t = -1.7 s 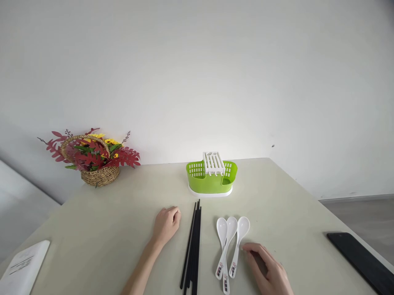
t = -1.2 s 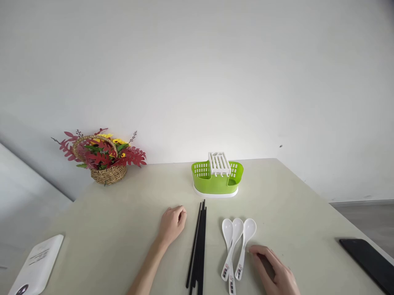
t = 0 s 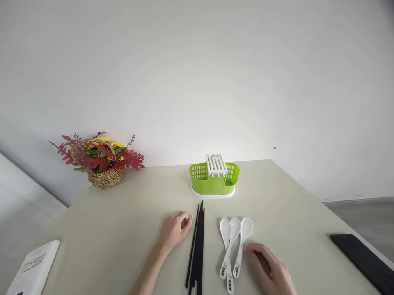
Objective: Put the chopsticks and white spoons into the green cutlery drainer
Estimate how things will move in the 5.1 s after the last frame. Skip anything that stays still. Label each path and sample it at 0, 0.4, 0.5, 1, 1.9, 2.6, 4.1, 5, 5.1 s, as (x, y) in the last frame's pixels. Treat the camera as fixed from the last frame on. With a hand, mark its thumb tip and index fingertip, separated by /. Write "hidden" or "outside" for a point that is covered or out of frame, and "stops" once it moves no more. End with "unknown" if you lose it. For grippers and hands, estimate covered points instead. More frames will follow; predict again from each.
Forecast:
pair of black chopsticks: (194, 245) (194, 245) (193, 245) (192, 246) (192, 246) (191, 246) (175, 212) (202, 225) (200, 223)
left hand: (192, 218)/(186, 228) (197, 224)/(186, 232) (197, 224)/(186, 231) (196, 223)/(187, 231) (195, 226)/(188, 232) (197, 230)/(187, 233) (177, 209)/(176, 214) (200, 225)/(203, 233) (198, 224)/(203, 231)
right hand: (252, 253)/(248, 253) (252, 253)/(248, 253) (252, 253)/(248, 253) (252, 253)/(248, 253) (253, 253)/(248, 253) (252, 253)/(248, 253) (252, 254)/(248, 253) (220, 228)/(215, 219) (214, 218)/(209, 222)

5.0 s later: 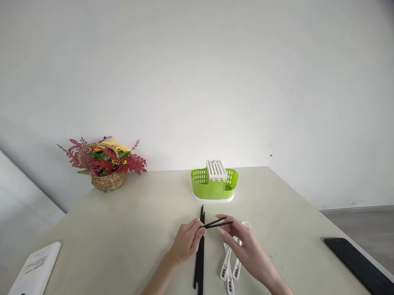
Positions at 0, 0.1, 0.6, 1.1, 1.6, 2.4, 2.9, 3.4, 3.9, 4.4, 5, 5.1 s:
pair of black chopsticks: (204, 227) (202, 225) (196, 211) (195, 211) (195, 205) (196, 211) (196, 210) (207, 159) (201, 171) (204, 171) stops
left hand: (202, 227)/(205, 236) (200, 226)/(205, 233) (197, 220)/(205, 220) (200, 223)/(205, 223) (199, 222)/(200, 217) (201, 226)/(199, 225) (198, 223)/(198, 225) (192, 213)/(188, 204) (193, 213)/(193, 212) (193, 213)/(195, 216) (193, 214)/(195, 220) (192, 214)/(195, 220)
right hand: (222, 228)/(217, 221) (217, 218)/(211, 223) (196, 196)/(201, 206) (194, 196)/(199, 202) (196, 191)/(198, 196) (197, 194)/(200, 200) (199, 191)/(202, 196) (216, 137)/(220, 142) (199, 156)/(201, 158) (204, 151)/(207, 148) (215, 249)/(209, 252) (214, 249)/(208, 253)

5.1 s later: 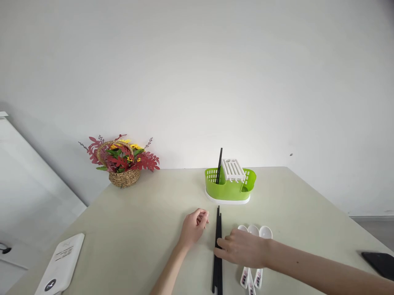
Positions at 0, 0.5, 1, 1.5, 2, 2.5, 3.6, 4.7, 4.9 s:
pair of black chopsticks: (220, 255) (224, 256) (225, 253) (224, 226) (219, 210) (214, 211) (221, 168) (214, 168) (216, 168)
left hand: (208, 213)/(210, 219) (208, 214)/(210, 220) (208, 214)/(210, 219) (216, 228)/(224, 232) (213, 222)/(219, 233) (210, 223)/(217, 231) (201, 207)/(207, 209) (195, 201)/(199, 207) (195, 201)/(199, 207)
right hand: (232, 250)/(226, 254) (228, 246)/(228, 252) (227, 240)/(231, 247) (224, 225)/(229, 228) (229, 196)/(231, 196) (226, 183)/(225, 191) (236, 143)/(241, 151) (215, 151)/(215, 155) (218, 149)/(216, 150)

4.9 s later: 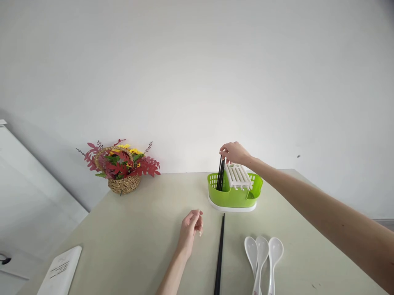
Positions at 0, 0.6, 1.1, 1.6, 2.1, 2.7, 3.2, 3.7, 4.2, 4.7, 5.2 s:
pair of black chopsticks: (220, 255) (220, 255) (220, 259) (217, 247) (221, 223) (223, 225) (224, 226) (229, 229) (231, 222) (231, 164) (215, 175)
left hand: (198, 210)/(203, 217) (203, 213)/(204, 218) (203, 217)/(203, 220) (215, 226)/(216, 230) (223, 237)/(230, 251) (223, 234)/(231, 236) (228, 238)/(233, 238) (234, 247)/(237, 248) (232, 244)/(234, 249) (228, 238)/(231, 248) (227, 238)/(231, 249)
right hand: (221, 153)/(219, 154) (229, 220)/(227, 225) (224, 243)/(224, 246) (226, 238)/(227, 240) (224, 216)/(227, 218) (220, 212)/(233, 226) (223, 211)/(237, 226) (229, 206)/(233, 214) (237, 195)/(242, 204) (238, 141)/(242, 148) (214, 156)/(217, 161)

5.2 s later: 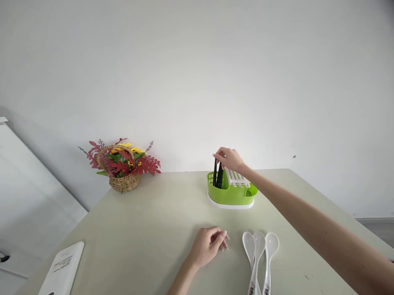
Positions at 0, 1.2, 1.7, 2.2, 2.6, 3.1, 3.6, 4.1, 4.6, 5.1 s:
white spoon: (268, 261) (268, 261) (268, 258) (271, 227) (247, 243) (212, 182) (212, 172) (210, 177) (208, 176) (214, 177)
left hand: (226, 232)/(230, 243) (227, 231)/(229, 240) (226, 231)/(228, 239) (227, 231)/(229, 239) (244, 227)/(242, 217) (209, 177)/(207, 175) (209, 171)/(210, 170) (208, 178)/(210, 175) (201, 172)/(204, 169) (240, 205)/(240, 202)
right hand: (214, 154)/(217, 159) (273, 230)/(271, 229) (270, 235)/(270, 239) (278, 202)/(277, 209) (253, 215)/(251, 222) (282, 225)/(273, 222) (291, 241)/(285, 243) stops

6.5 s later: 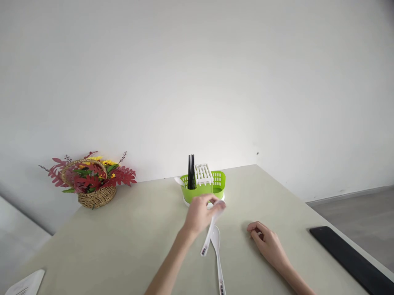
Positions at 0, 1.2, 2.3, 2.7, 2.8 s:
white spoon: (212, 225) (183, 181) (185, 178) stops
left hand: (226, 204)/(222, 207) (177, 182)/(184, 180) (189, 197)/(195, 190) (221, 230)/(215, 218) (225, 238)/(217, 222)

